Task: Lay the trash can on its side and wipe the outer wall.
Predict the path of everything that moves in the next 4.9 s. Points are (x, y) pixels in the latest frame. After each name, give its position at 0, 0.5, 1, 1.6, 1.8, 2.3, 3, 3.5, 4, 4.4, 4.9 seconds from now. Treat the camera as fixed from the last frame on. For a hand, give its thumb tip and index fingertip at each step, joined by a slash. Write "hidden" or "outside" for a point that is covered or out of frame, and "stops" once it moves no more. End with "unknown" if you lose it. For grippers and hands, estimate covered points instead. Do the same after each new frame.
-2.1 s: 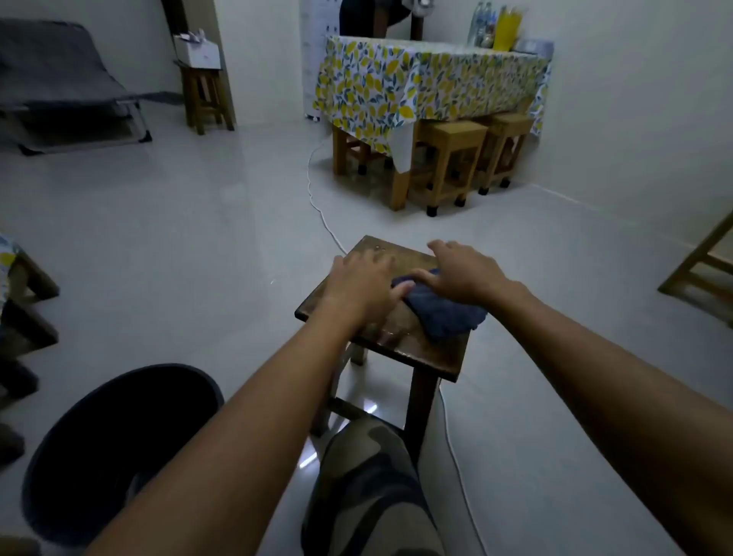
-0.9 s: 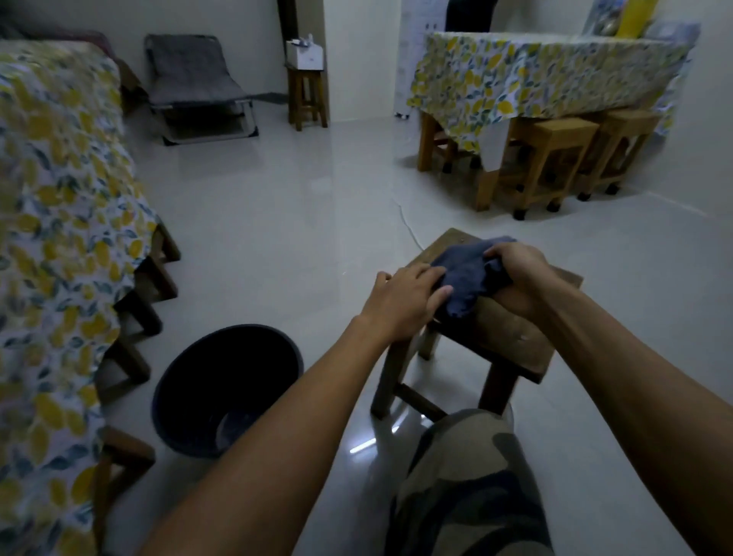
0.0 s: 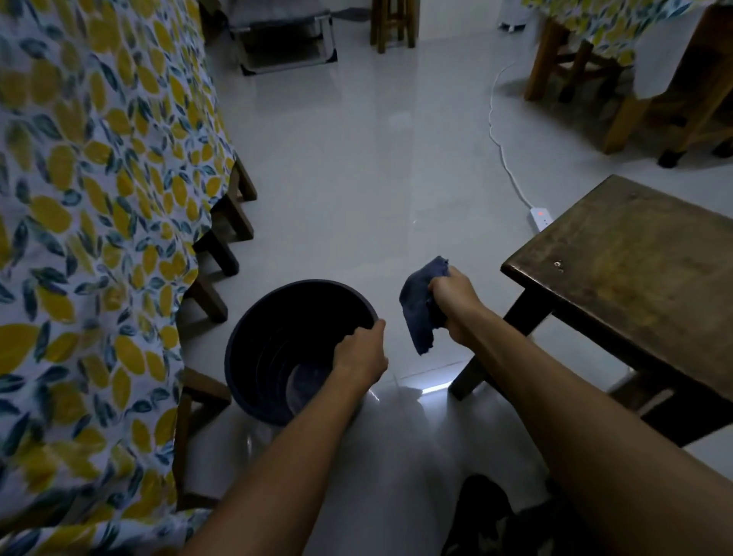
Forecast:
blue rag: (421, 302) (413, 301) (408, 305) (400, 317) (396, 319) (375, 322) (325, 350) (306, 351) (304, 340) (344, 307) (330, 307)
black plastic trash can: (300, 353) (298, 345) (330, 332) (332, 377) (326, 374) (322, 362) (316, 354) (317, 351) (320, 348) (315, 354) (314, 354)
left hand: (377, 353)/(379, 324) (291, 308)/(283, 276) (277, 349)/(255, 309) (266, 331)/(264, 321) (272, 325)/(262, 318) (282, 329)/(273, 307) (294, 391)/(277, 310) (293, 387)/(277, 308) (297, 380)/(278, 309) (298, 390)/(276, 310) (295, 393)/(273, 311)
right hand: (435, 276)/(425, 280) (432, 270)/(416, 287) (426, 280)/(414, 284) (414, 299)/(402, 304) (408, 309)/(398, 310) (392, 319)/(375, 308) (305, 388)/(303, 359) (294, 385)/(296, 352) (295, 368)/(297, 335) (330, 313)/(330, 296) (324, 316)/(319, 298)

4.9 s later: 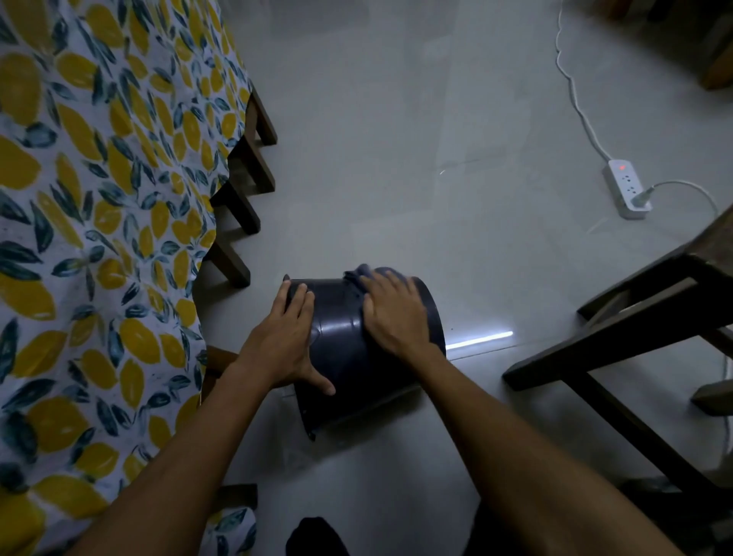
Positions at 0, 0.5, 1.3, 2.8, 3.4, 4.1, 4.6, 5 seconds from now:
blue rag: (376, 284) (415, 304) (404, 302) (431, 333) (337, 332) (431, 318) (411, 317) (350, 306)
black plastic trash can: (364, 349) (365, 346) (365, 347) (371, 366) (375, 380) stops
left hand: (338, 391)/(309, 289) (339, 388)/(310, 287) (340, 411)/(314, 305) (365, 392)/(311, 315) (361, 394)/(305, 308) (370, 414)/(306, 314) stops
right hand: (369, 296)/(362, 272) (405, 316)/(412, 292) (399, 310)/(397, 288) (426, 335)/(430, 314) (334, 368)/(317, 338) (427, 328)/(422, 311) (396, 319)/(393, 308) (349, 304)/(341, 304)

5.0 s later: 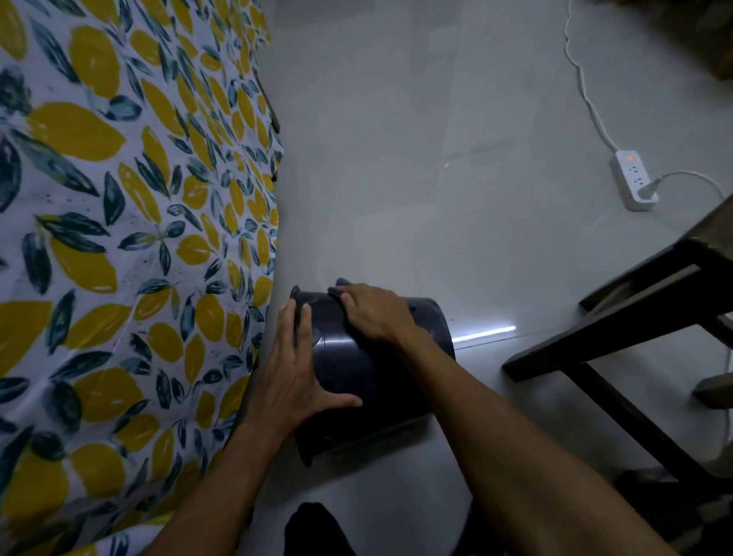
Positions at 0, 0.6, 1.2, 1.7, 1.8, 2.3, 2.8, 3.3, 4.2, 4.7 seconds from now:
blue rag: (347, 293) (340, 295) (348, 300) (412, 295) (408, 296) (423, 304) (354, 347) (440, 329) (459, 338) (340, 321)
black plastic trash can: (371, 369) (372, 371) (376, 371) (371, 367) (368, 366) (367, 352) (371, 386) (373, 383) (381, 363) (378, 369)
left hand: (364, 403)/(305, 304) (365, 404)/(306, 319) (370, 408)/(313, 322) (372, 395)/(317, 316) (371, 368)/(309, 299) (371, 378)/(307, 310) (373, 391)/(317, 316) (377, 417)/(325, 310) (380, 378)/(314, 288) (349, 366)/(312, 310)
right hand: (346, 292)/(339, 292) (342, 301)/(334, 295) (340, 315)/(331, 300) (413, 294)/(410, 297) (410, 296)/(407, 303) (429, 315)/(424, 299) (352, 374)/(340, 339) (439, 326)/(437, 323) (458, 358)/(458, 332) (331, 348)/(324, 312)

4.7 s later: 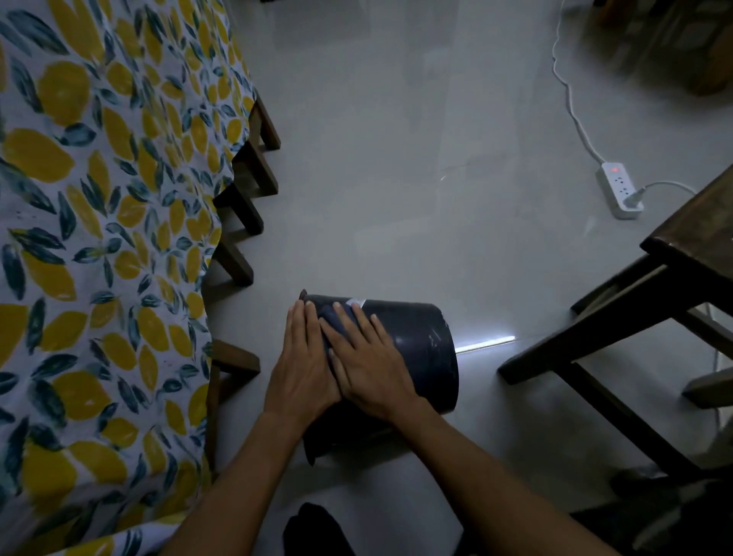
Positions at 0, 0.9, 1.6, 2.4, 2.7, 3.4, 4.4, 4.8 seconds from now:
blue rag: (341, 323) (331, 302) (361, 306) (455, 316) (441, 310) (413, 323) (365, 287) (406, 289)
black plastic trash can: (378, 369) (385, 376) (388, 375) (383, 352) (381, 358) (376, 357) stops
left hand: (350, 366)/(315, 313) (387, 404)/(317, 314) (389, 412)/(318, 321) (382, 387)/(329, 307) (375, 396)/(327, 297) (377, 391)/(323, 305) (376, 389)/(321, 309) (375, 396)/(326, 313)
right hand: (333, 350)/(326, 316) (330, 309)/(327, 312) (374, 307)/(365, 303) (450, 326)/(453, 304) (434, 322)/(442, 297) (412, 330)/(415, 303) (361, 306)/(358, 292) (394, 291)/(396, 293)

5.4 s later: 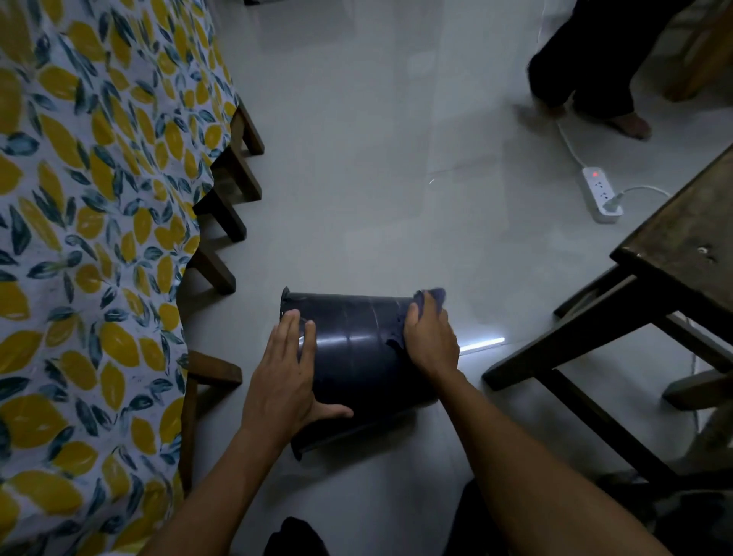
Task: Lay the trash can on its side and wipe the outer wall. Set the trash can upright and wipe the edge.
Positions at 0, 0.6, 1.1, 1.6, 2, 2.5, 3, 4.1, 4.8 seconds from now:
blue rag: (421, 310) (418, 338) (334, 353) (403, 319) (316, 318) (424, 322) (429, 341) (378, 381) (410, 340)
black plastic trash can: (360, 362) (353, 363) (349, 380) (347, 373) (350, 370) (352, 365) (353, 346) (316, 316) (305, 319)
left hand: (357, 409)/(308, 328) (351, 393)/(305, 308) (344, 425)/(291, 334) (348, 420)/(290, 326) (347, 411)/(292, 323) (344, 417)/(296, 316) (330, 386)/(302, 285) (312, 393)/(359, 345) (382, 325)/(381, 322)
right hand: (415, 307)/(421, 304) (420, 333)/(426, 313) (327, 380)/(326, 344) (399, 320)/(401, 313) (314, 335)/(311, 310) (419, 313)/(421, 315) (430, 332)/(423, 335) (387, 351)/(380, 350) (425, 310)/(412, 311)

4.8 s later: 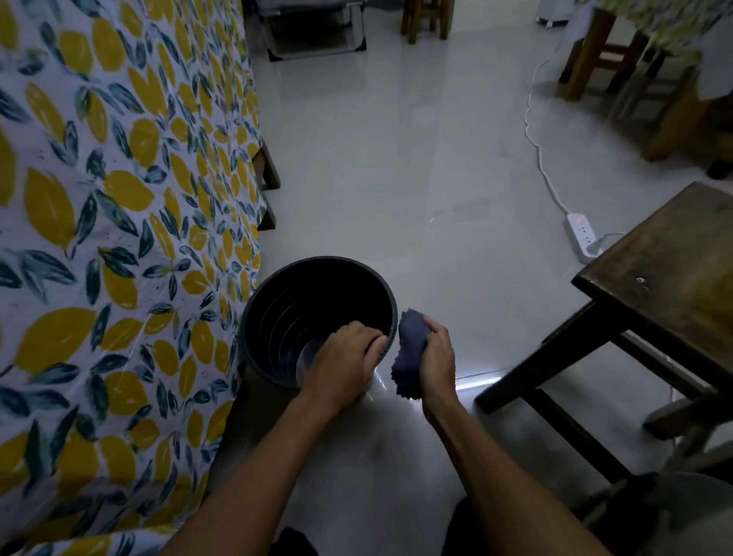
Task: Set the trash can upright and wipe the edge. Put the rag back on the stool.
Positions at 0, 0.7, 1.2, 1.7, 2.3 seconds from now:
blue rag: (409, 353) (449, 278) (693, 271) outside (728, 303)
left hand: (386, 334)/(384, 333) (430, 234)/(429, 222) (705, 218)/(690, 195) outside (708, 252)/(660, 220)
right hand: (422, 326)/(411, 328) (465, 276)/(496, 230) outside outside outside

